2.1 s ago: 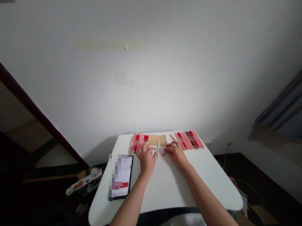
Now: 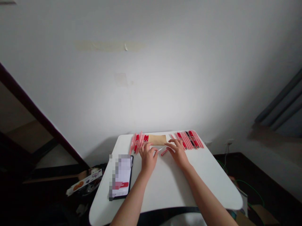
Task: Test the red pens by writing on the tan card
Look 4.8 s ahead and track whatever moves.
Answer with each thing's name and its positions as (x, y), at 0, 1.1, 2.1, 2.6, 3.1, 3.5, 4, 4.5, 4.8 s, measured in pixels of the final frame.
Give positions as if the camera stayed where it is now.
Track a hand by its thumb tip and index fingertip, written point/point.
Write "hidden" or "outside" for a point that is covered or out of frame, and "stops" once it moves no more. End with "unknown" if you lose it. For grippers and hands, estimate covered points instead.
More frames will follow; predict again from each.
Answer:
white pen refill: (159, 149) (163, 146) (163, 146) (161, 148) (160, 149) (160, 149) (164, 146) stops
left hand: (157, 151)/(157, 151) (152, 153)/(152, 151) (153, 152)/(153, 152) (153, 151)/(154, 150) (155, 151)/(156, 151) (155, 152)/(157, 151) (152, 150)/(152, 147) (149, 151)/(147, 149) (148, 150)/(148, 150)

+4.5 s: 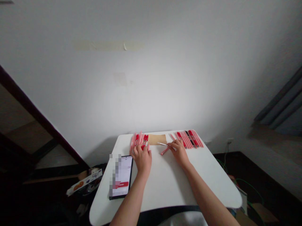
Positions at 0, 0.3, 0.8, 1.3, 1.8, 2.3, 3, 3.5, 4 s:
pink pen: (146, 146) (147, 147) (149, 147) (150, 146) (152, 148) (156, 150) (156, 150) (152, 148) (152, 148)
left hand: (149, 150)/(147, 148) (148, 150)/(147, 149) (150, 149)/(150, 147) (150, 149)/(151, 147) (152, 149)/(153, 147) (156, 150)/(157, 150) (156, 150)/(157, 150) (153, 149)/(153, 148) (153, 149)/(153, 148)
right hand: (169, 146)/(166, 145) (169, 146)/(166, 145) (169, 146)/(167, 145) (169, 146)/(167, 146) (167, 148)/(164, 147) (165, 150)/(162, 148) (164, 150)/(162, 149) (168, 148)/(165, 145) (165, 150)/(164, 149)

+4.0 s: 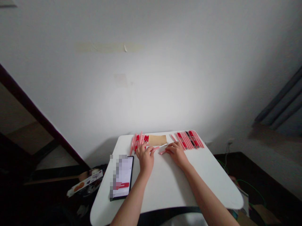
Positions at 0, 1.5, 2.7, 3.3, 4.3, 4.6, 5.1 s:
pink pen: (153, 149) (153, 147) (159, 149) stops
short pink pen barrel section: (164, 153) (169, 144) (164, 148) (164, 148) hidden hidden hidden
right hand: (166, 150)/(164, 150) (173, 143)/(171, 143) (168, 147)/(165, 147) stops

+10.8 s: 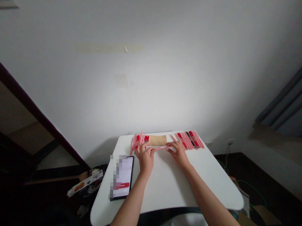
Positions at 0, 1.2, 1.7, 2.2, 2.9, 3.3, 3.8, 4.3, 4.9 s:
pink pen: (160, 149) (161, 149) (166, 149) (178, 147) (178, 148) (179, 147) (179, 147) (179, 146) (178, 143)
left hand: (154, 149)/(154, 150) (156, 150)/(155, 149) (161, 152)/(159, 151) (161, 156)/(160, 149) (163, 158)/(162, 152) (162, 158)/(162, 152) (162, 158)/(162, 152) (162, 156)/(160, 149) (162, 156)/(161, 149)
right hand: (167, 148)/(166, 146) (168, 147)/(168, 144) (176, 141)/(172, 143) (187, 137)/(181, 140) (187, 139)/(185, 144) (188, 138)/(185, 143) (187, 138)/(184, 142) (186, 137)/(182, 140) (184, 138)/(182, 139)

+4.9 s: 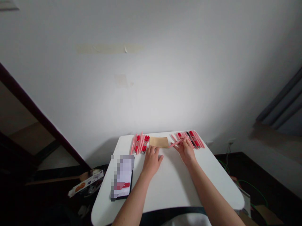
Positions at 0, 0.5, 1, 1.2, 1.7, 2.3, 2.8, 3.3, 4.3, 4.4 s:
pink pen: (178, 143) (176, 143) (173, 144) (175, 145) (174, 145) (172, 146) (171, 146) (172, 145) (178, 142) (182, 141)
tan card: (159, 143) (161, 144) (164, 148) (165, 150) (166, 153) stops
left hand: (162, 156)/(161, 149) (163, 156)/(162, 151) (164, 157)/(165, 154) stops

